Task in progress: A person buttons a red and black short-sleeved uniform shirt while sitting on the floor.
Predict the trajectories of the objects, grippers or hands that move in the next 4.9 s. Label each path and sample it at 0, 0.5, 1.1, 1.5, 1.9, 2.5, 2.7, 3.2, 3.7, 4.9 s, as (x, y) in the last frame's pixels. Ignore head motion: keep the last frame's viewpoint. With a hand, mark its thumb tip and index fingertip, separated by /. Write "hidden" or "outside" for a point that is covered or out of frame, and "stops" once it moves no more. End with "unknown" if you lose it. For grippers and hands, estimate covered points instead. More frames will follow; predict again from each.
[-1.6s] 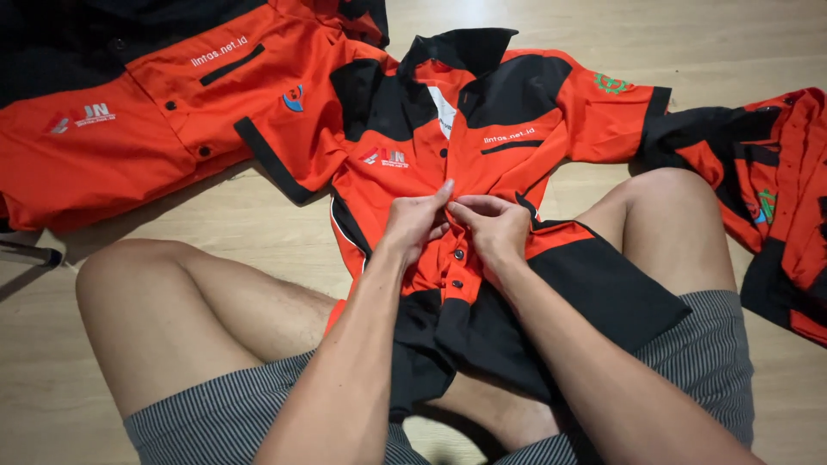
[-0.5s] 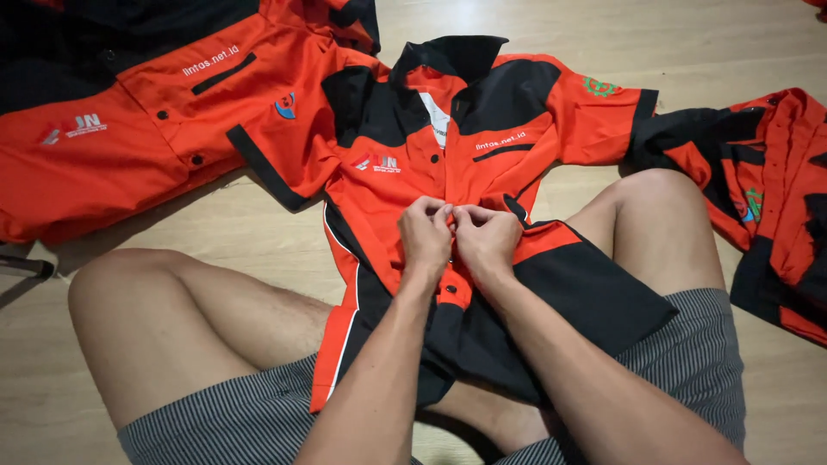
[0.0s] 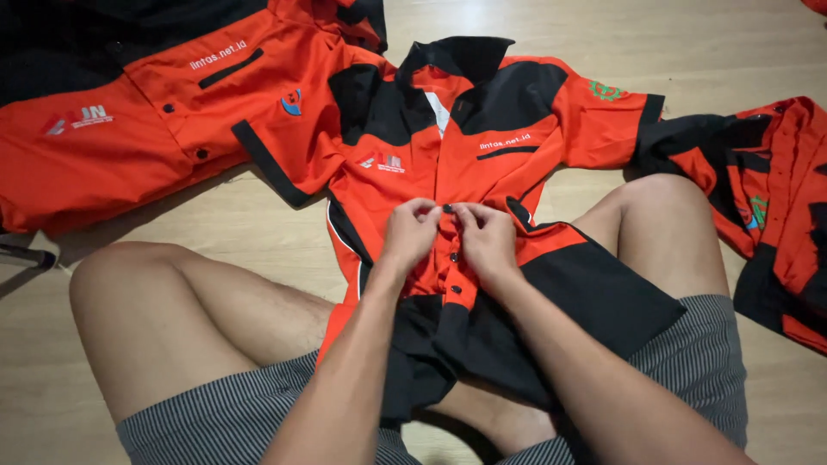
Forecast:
red and black short-sleeved uniform shirt: (454, 218) (442, 234) (450, 253) stops
left hand: (437, 204)/(436, 202) (324, 223)/(329, 202) (408, 252)/(411, 236) (433, 223)/(431, 220) (431, 208)/(428, 203) (441, 214)/(442, 210) stops
right hand: (460, 206)/(456, 202) (468, 234)/(479, 220) (458, 222)/(482, 209) (449, 225)/(468, 222) (452, 244)/(468, 227) (461, 201)/(462, 195) (447, 208)/(448, 199) (448, 215)/(453, 205) (449, 213)/(454, 203) (454, 208)/(454, 196)

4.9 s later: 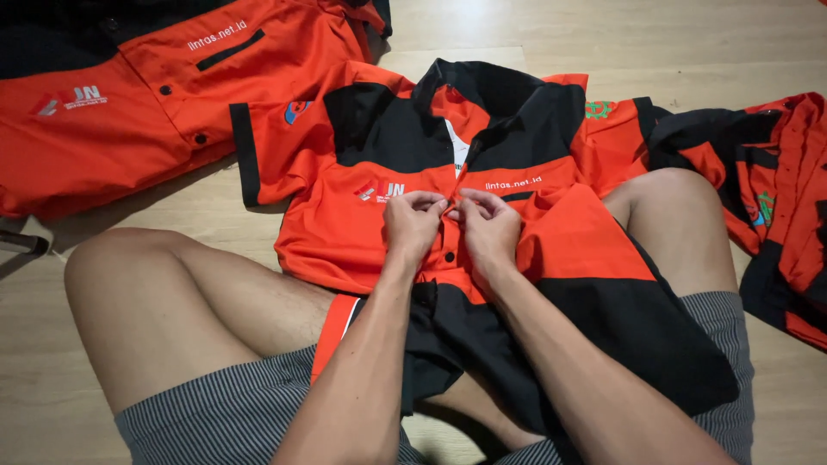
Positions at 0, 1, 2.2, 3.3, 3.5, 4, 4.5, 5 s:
right hand: (458, 200)/(459, 187) (437, 201)/(453, 194) (439, 207)/(473, 177) (441, 206)/(449, 202) (443, 205)/(447, 201) stops

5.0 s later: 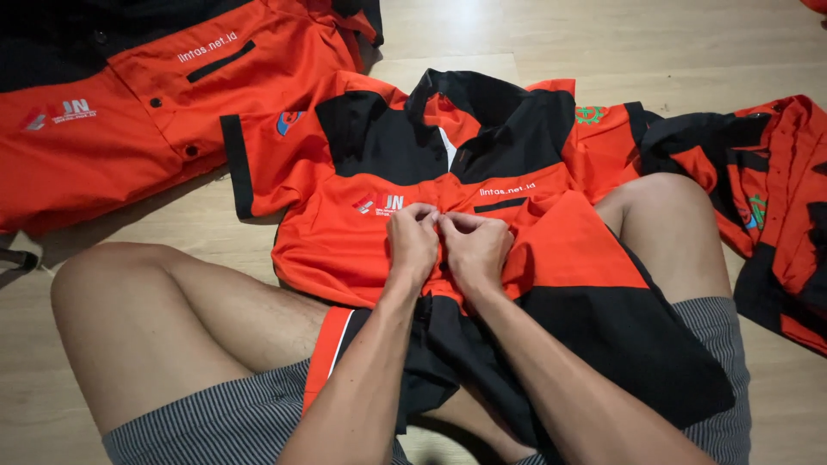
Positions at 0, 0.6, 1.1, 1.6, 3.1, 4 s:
left hand: (434, 215)/(440, 211) (436, 213)/(440, 209) (441, 220)/(442, 211) (438, 223)/(439, 210) (441, 206)/(443, 208) (434, 196)/(439, 207)

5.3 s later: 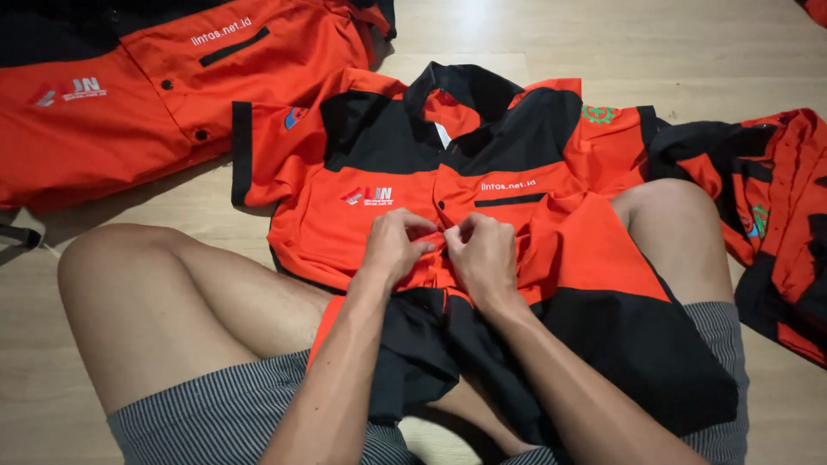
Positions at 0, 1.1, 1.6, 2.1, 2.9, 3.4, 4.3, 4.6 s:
left hand: (432, 248)/(436, 230) (446, 231)/(450, 228) (416, 213)/(416, 201) (407, 244)/(409, 235) (443, 169)/(447, 166) (447, 176)/(450, 170) stops
right hand: (456, 230)/(457, 237) (446, 224)/(452, 227) (445, 239)/(436, 199) (442, 214)/(460, 215) (455, 178)/(459, 169) (453, 188)/(467, 172) (454, 191)/(467, 174) (469, 184)/(466, 175)

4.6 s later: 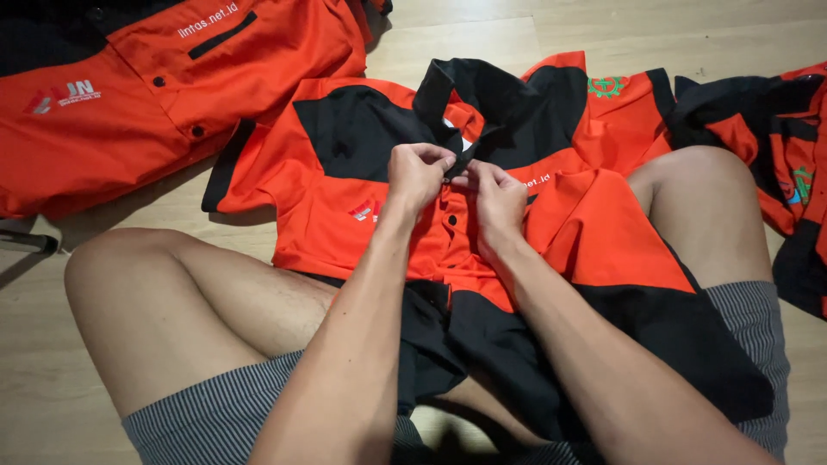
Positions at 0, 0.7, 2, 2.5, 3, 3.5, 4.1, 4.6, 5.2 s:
left hand: (452, 161)/(455, 154) (452, 165)/(455, 156) (449, 173)/(453, 163) (446, 170)/(451, 162) (448, 174)/(456, 170) (444, 180)/(447, 169) (434, 170)/(439, 170) (439, 179)/(442, 176) (403, 133)/(408, 108)
right hand: (471, 166)/(468, 157) (457, 168)/(460, 160) (455, 171)/(460, 168) (453, 167)/(458, 169) (453, 174)/(458, 172) (458, 180)/(457, 178) (457, 186)/(449, 176) (488, 122)/(496, 106) (479, 152)/(506, 111)

